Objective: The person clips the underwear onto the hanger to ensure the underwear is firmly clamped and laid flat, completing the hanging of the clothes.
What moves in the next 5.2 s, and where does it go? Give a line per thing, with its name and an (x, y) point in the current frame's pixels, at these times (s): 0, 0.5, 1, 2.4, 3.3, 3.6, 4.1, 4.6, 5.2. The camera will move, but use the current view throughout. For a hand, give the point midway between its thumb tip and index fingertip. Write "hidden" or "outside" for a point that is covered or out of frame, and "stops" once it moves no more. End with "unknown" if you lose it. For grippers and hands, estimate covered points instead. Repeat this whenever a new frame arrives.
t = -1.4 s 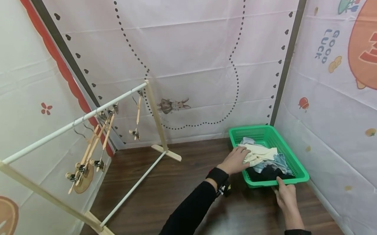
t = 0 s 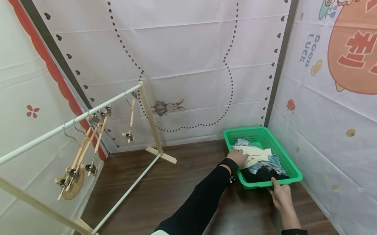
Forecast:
cream underwear: (255, 155) (256, 155) (255, 156) (214, 149) (197, 171) (197, 172) (202, 170) (207, 168) (208, 152)
left hand: (237, 159) (236, 160) (236, 158) (194, 136) (169, 165) (171, 165) (182, 165) (190, 158) (197, 143)
right hand: (268, 177) (269, 177) (269, 178) (270, 178) (268, 180) (235, 191) (189, 187) (189, 171) (203, 155)

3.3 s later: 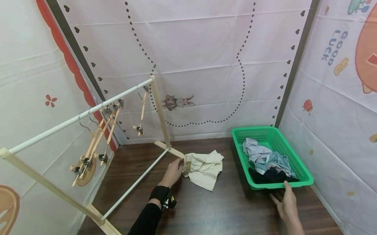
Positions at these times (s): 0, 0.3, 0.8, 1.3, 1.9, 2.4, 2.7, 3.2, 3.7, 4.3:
cream underwear: (204, 168) (204, 168) (210, 167) (216, 166) (218, 150) (211, 166) (213, 168) (213, 172) (214, 171) (213, 175)
left hand: (177, 160) (179, 160) (190, 161) (197, 154) (206, 140) (191, 158) (196, 171) (194, 182) (195, 187) (195, 187)
right hand: (276, 181) (241, 190) (196, 182) (196, 167) (211, 152) (199, 175) (215, 179) (227, 182) (223, 201) (227, 206)

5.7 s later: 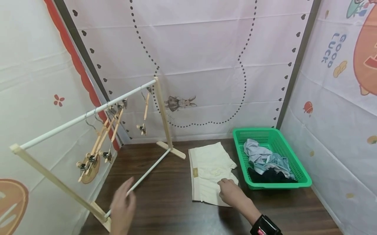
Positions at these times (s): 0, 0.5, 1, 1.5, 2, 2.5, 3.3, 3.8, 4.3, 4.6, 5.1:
wooden clip hanger: (146, 111) (146, 111) (146, 111) (146, 111) (146, 111) (146, 111) (144, 104) (160, 137) (184, 167) (185, 171) (185, 171)
left hand: (126, 183) (65, 194) (67, 188) stops
right hand: (213, 187) (204, 179) (192, 168) (172, 152) (150, 126) (142, 115) (136, 111) (154, 144) (176, 173) (178, 176) (178, 178)

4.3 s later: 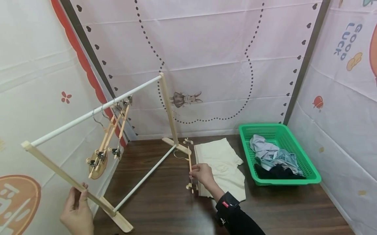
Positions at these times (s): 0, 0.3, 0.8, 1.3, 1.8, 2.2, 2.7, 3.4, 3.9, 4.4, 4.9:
right hand: (183, 169) (184, 173) (184, 174) (193, 181) (203, 198) (195, 192) (197, 187) stops

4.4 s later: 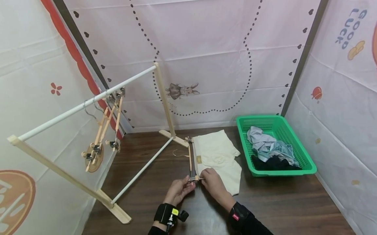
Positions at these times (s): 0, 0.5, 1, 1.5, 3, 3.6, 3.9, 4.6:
cream underwear: (217, 161) (217, 161) (217, 161) (216, 162) (220, 159) (212, 169) (212, 168) (216, 165)
wooden clip hanger: (190, 159) (190, 159) (191, 159) (191, 162) (194, 166) (195, 161) (195, 160) (195, 158)
left hand: (183, 177) (183, 177) (184, 177) (184, 180) (184, 145) (189, 140) (189, 136) (186, 129)
right hand: (195, 178) (193, 179) (193, 180) (193, 184) (192, 148) (193, 134) (193, 134) (200, 127)

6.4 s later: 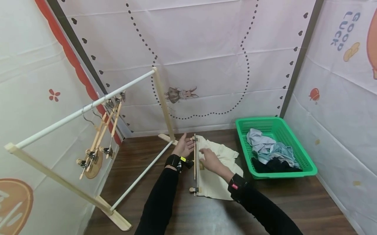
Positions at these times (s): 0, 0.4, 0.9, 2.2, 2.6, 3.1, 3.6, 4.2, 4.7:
cream underwear: (217, 175) (218, 167) (218, 168) (220, 168) (222, 174) (193, 153) (180, 120) (169, 117) (163, 117)
wooden clip hanger: (195, 164) (193, 166) (193, 167) (195, 165) (202, 157) (190, 129) (171, 95) (160, 92) (156, 96)
left hand: (181, 136) (176, 141) (146, 159) (72, 184) stops
right hand: (193, 154) (187, 172) (186, 174) (188, 174) (198, 163) (189, 138) (172, 104) (161, 96) (160, 99)

